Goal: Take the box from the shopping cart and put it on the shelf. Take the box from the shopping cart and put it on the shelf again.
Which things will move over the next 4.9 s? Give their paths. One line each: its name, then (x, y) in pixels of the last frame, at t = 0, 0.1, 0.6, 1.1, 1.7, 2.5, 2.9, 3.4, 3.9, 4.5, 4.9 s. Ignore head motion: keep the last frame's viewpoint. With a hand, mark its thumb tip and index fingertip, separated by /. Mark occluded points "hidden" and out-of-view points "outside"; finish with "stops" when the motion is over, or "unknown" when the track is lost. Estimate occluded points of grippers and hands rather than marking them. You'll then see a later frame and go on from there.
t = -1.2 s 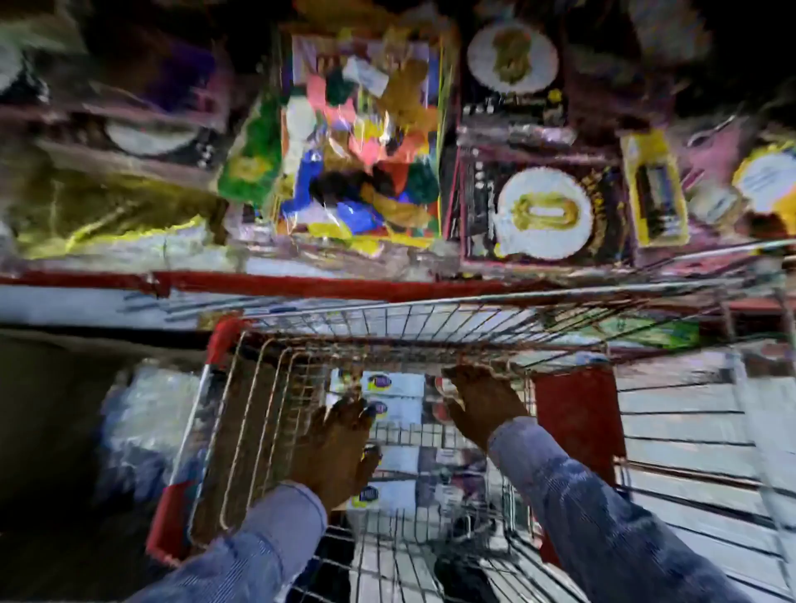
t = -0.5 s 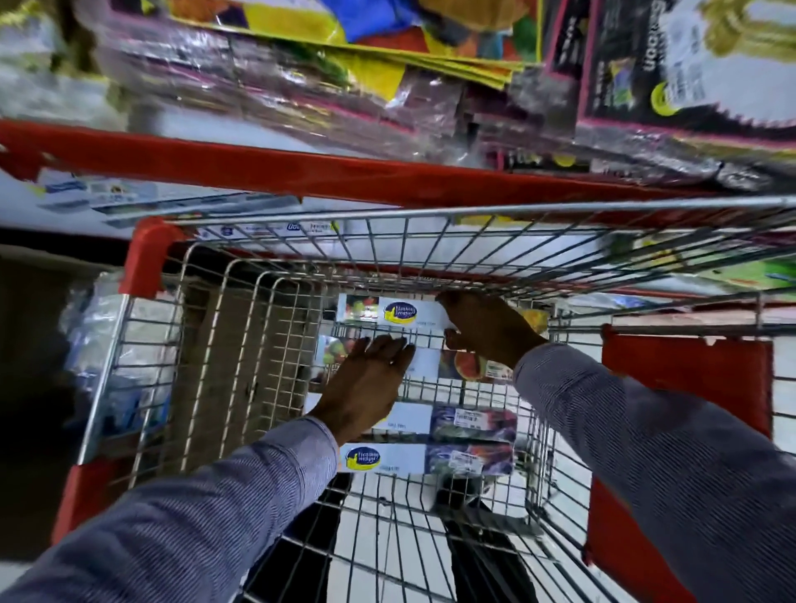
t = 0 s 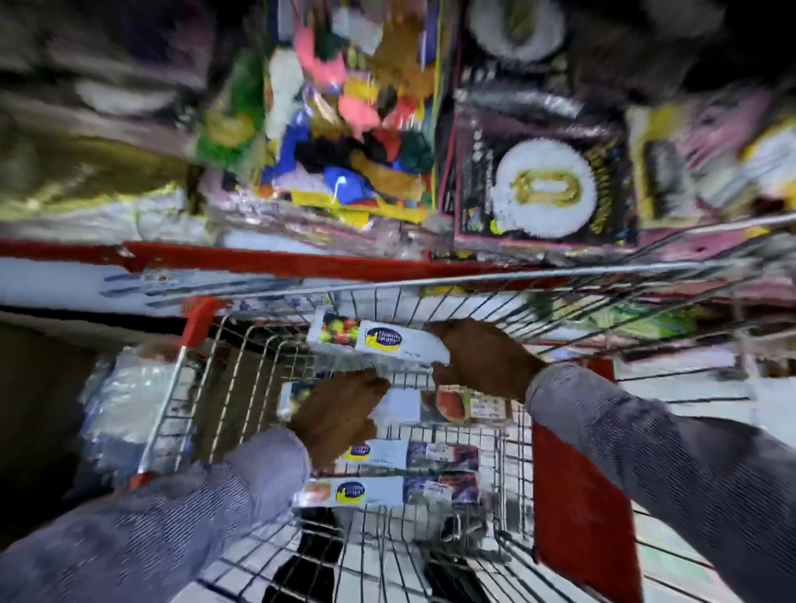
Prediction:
light blue food wrap box with fruit print: (417, 344) (424, 333) hidden outside outside outside stops
light blue food wrap box with fruit print: (396, 405) (394, 406) hidden hidden hidden outside hidden hidden hidden hidden hidden
light blue food wrap box with purple end: (393, 455) (393, 455) (393, 455) (393, 455) (393, 455) (393, 455) (393, 455) (393, 455) (393, 455) (409, 403) (426, 253)
light blue food wrap box with purple end: (388, 490) (388, 490) (388, 490) (388, 490) (388, 490) (388, 490) (388, 490) (388, 490) (388, 490) (383, 484) (356, 405)

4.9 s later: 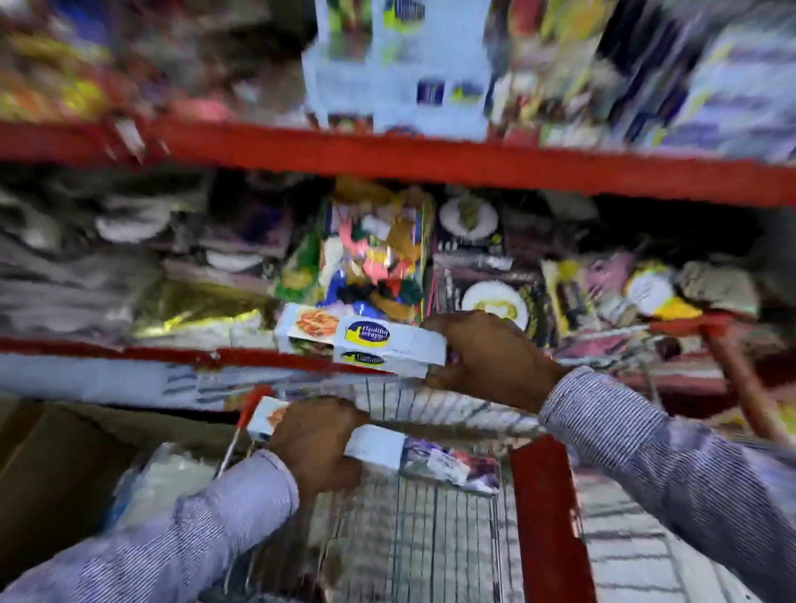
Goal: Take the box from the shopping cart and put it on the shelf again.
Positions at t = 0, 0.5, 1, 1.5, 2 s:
light blue food wrap box with purple end: (410, 348) outside (460, 7) outside outside
light blue food wrap box with purple end: (373, 446) (408, 150) (411, 50) (457, 1) (472, 16)
left hand: (364, 470)/(360, 437) (366, 175)/(389, 115) (382, 72)/(414, 15) (439, 15)/outside (456, 26)/outside
right hand: (420, 376)/(419, 334) (498, 22)/outside (482, 32)/outside outside (542, 26)/outside

